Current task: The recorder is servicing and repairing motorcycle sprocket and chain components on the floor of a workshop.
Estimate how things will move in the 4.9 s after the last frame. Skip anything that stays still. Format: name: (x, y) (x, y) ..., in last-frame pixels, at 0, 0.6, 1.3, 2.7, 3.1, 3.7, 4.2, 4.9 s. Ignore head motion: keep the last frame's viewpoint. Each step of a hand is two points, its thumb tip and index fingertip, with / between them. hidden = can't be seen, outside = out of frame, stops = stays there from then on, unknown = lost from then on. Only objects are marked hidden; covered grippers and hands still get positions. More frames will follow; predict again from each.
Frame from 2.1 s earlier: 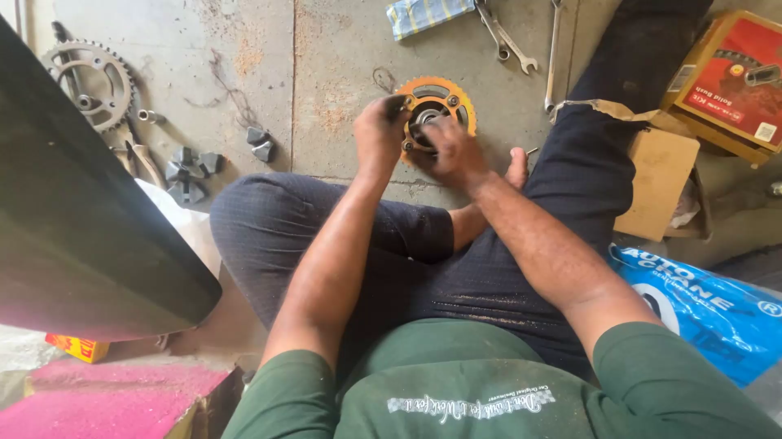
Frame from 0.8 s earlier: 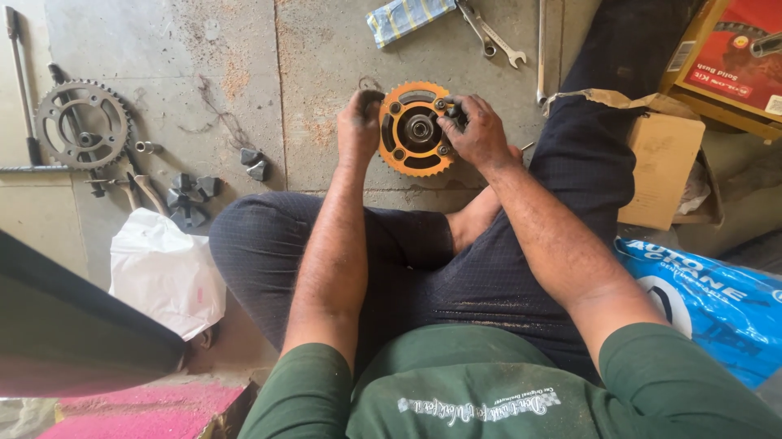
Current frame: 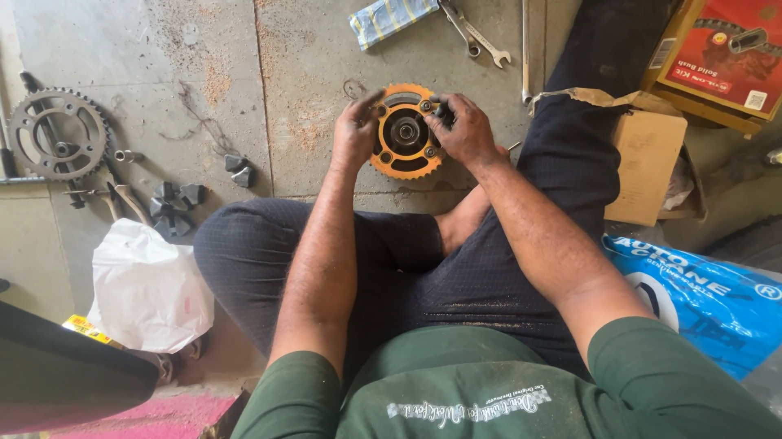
orange sprocket with hub: (407, 130) (408, 130) (413, 126) (420, 97) (438, 110) stops
long offset ring spanner: (459, 24) (459, 24) (458, 23) (460, 5) (455, 33) (500, 46) (525, 42) (526, 42)
short open-end spanner: (481, 39) (474, 37) (481, 44) hidden hidden (526, 43) stops
left hand: (379, 111)/(382, 94) (382, 115)/(380, 103) (384, 111)/(375, 105) (404, 121)/(364, 81) (325, 123)/(280, 92) (78, 266)/(38, 283) (246, 181)/(226, 172) (493, 165)/(493, 165)
right hand: (427, 118)/(436, 100) (483, 70)/(486, 53) (458, 84)/(464, 54) (488, 34)/(482, 39) (473, 66)/(486, 62) (510, 88)/(522, 74) (525, 106)/(539, 92) (535, 95)/(540, 85)

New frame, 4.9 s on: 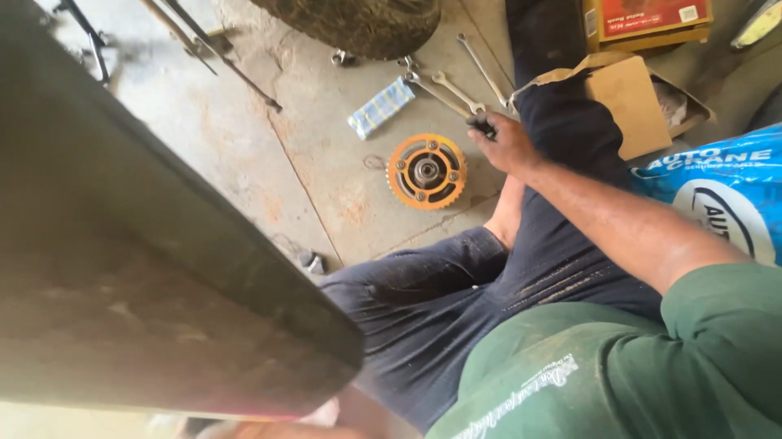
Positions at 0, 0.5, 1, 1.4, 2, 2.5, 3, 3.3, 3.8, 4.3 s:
orange sprocket with hub: (426, 172) (426, 172) (404, 164) (415, 170) stops
ratchet wrench with socket extension: hidden (403, 247) (530, 69) (410, 128) (368, 129) (369, 147) (375, 148) (399, 152) (374, 162) (365, 142)
long offset ring spanner: (440, 96) (403, 122) stops
left hand: (464, 205)/(468, 204) (423, 317)/(441, 282) (433, 203)/(384, 180) (430, 195)/(379, 166) (431, 195)/(379, 165) (414, 152)/(400, 144) (409, 153)/(401, 153) (410, 155)/(400, 151) (412, 155)/(402, 149) (419, 187)/(372, 158)
right hand: (469, 133)/(470, 122) (456, 147)/(411, 175) (517, 34)/(519, 32) (408, 140)/(405, 104) (410, 138)/(394, 124) (398, 158)/(391, 116) (415, 159)/(389, 117) (416, 139)/(397, 125) (407, 155)/(378, 146) (399, 145)/(396, 109)

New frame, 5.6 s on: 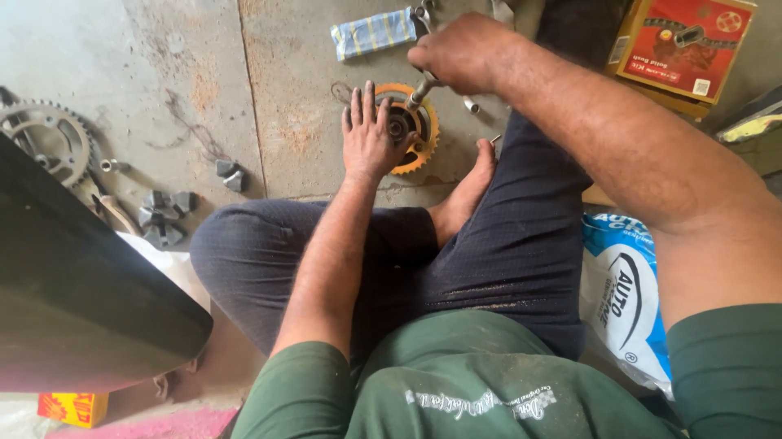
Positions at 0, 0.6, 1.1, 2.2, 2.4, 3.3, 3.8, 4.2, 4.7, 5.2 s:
ratchet wrench with socket extension: (433, 73) (436, 75) (434, 64) (429, 78) (431, 71) (485, 90) (480, 100) (479, 114) (471, 129) (465, 114)
right hand: (443, 79)/(435, 58) (448, 81)/(434, 59) (443, 83)/(439, 48) (451, 86)/(441, 56) (443, 96)/(449, 66) (493, 118)/(492, 90) (542, 132)/(529, 130) (528, 146)/(511, 145) (516, 165)/(494, 165) (491, 148)/(482, 124)

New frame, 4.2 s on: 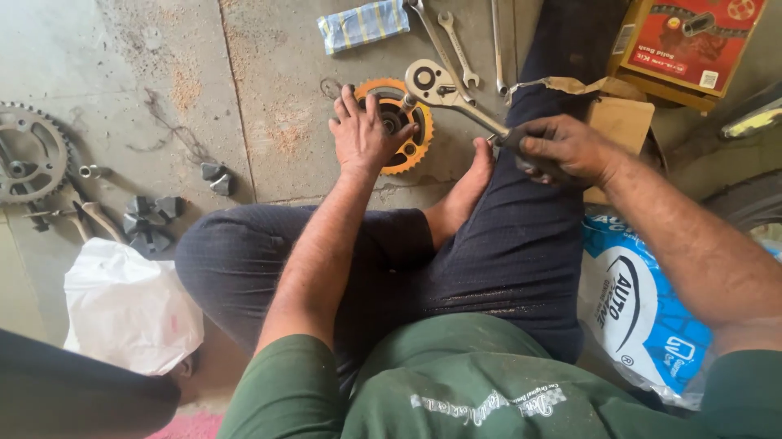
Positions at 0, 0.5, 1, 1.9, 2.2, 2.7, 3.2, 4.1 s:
ratchet wrench with socket extension: (473, 112) (465, 129) (458, 113) (482, 126) (477, 126) (433, 117) (458, 61) (418, 130)
left hand: (416, 129)/(368, 97) (418, 127)/(366, 92) (413, 128)/(366, 92) (385, 155)/(371, 96) (413, 160)/(414, 129) (415, 156)/(406, 137) (415, 155)/(405, 138) (404, 156)/(396, 137)
right hand: (524, 144)/(506, 144) (511, 165)/(489, 165) (485, 148)/(476, 123) (452, 154)/(451, 113) (450, 156)/(439, 127) (435, 138)/(438, 111) (437, 130)/(415, 116) (425, 147)/(437, 116)

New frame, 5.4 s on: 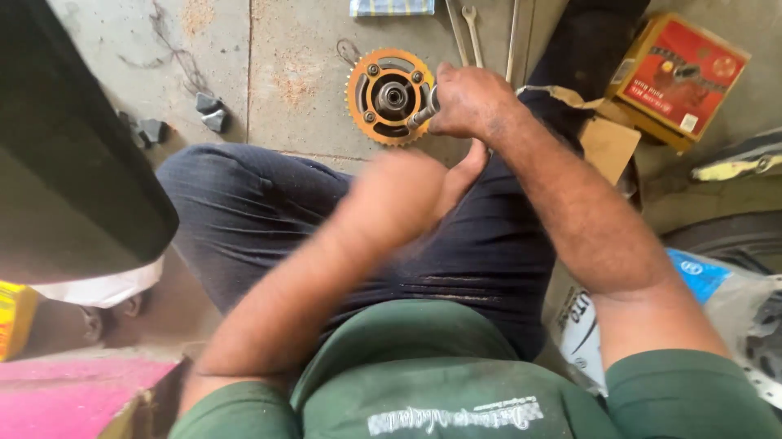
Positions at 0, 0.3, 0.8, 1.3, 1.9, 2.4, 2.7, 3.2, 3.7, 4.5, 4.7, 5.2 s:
orange sprocket with hub: (391, 98) (406, 95) (406, 98) (404, 101) (404, 103) (402, 102) (403, 102) (403, 101) (405, 101) (409, 106) stops
ratchet wrench with socket extension: (436, 104) (481, 89) (449, 118) (483, 108) (476, 169) (444, 118) (487, 162) (440, 121) (504, 109) (445, 106) (488, 104) (447, 112)
left hand: (455, 206)/(436, 203) (408, 149)/(404, 69) (419, 136)/(405, 75) (418, 138)/(402, 80) (417, 139)/(399, 81) (416, 140)/(398, 81) (417, 139)/(398, 81) (419, 139)/(399, 80) (418, 139)/(393, 68) (415, 139)/(393, 66) (396, 103)/(364, 58) (393, 131)/(371, 102)
right hand: (433, 128)/(454, 86) (466, 114)/(456, 95) (459, 132)/(463, 94) (461, 143)/(454, 107) (438, 137)/(458, 98) (448, 139)/(460, 99) (451, 131)/(466, 119) (443, 141)/(457, 103) (457, 140)/(456, 102) (445, 130)/(462, 90) (481, 131)/(495, 94) (441, 129)/(454, 93)

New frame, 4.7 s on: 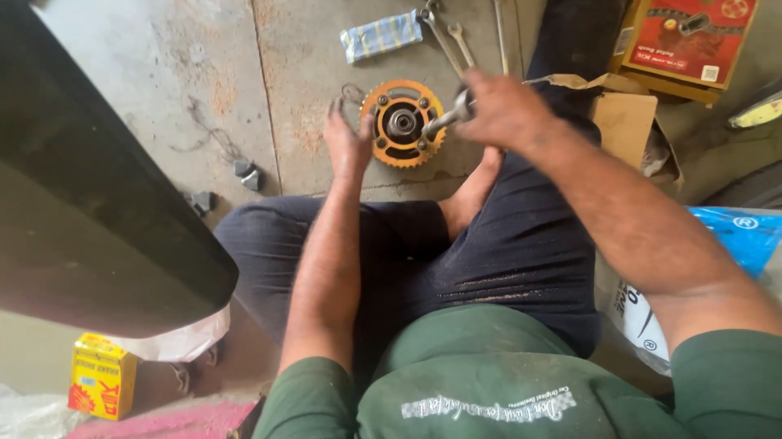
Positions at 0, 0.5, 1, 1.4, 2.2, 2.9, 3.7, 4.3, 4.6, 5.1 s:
orange sprocket with hub: (402, 123) (405, 126) (404, 127) (402, 126) (398, 128) (400, 135) (394, 140) stops
ratchet wrench with socket extension: (464, 106) (426, 124) (428, 78) (386, 133) (377, 139) (377, 139) (369, 154) stops
left hand: (387, 128)/(348, 97) (390, 153)/(366, 133) (393, 156)/(384, 139) (395, 154)/(384, 137) (392, 150)/(378, 134) (394, 147)/(380, 133) (390, 150)/(377, 134) stops
right hand: (464, 132)/(469, 95) (426, 141)/(428, 105) (410, 138)/(390, 130) (399, 149)/(392, 111) (392, 151)/(383, 127) (391, 144)/(384, 120) (381, 155)/(379, 135) (382, 158)/(379, 127) (388, 149)/(389, 133) (386, 152)/(382, 131)

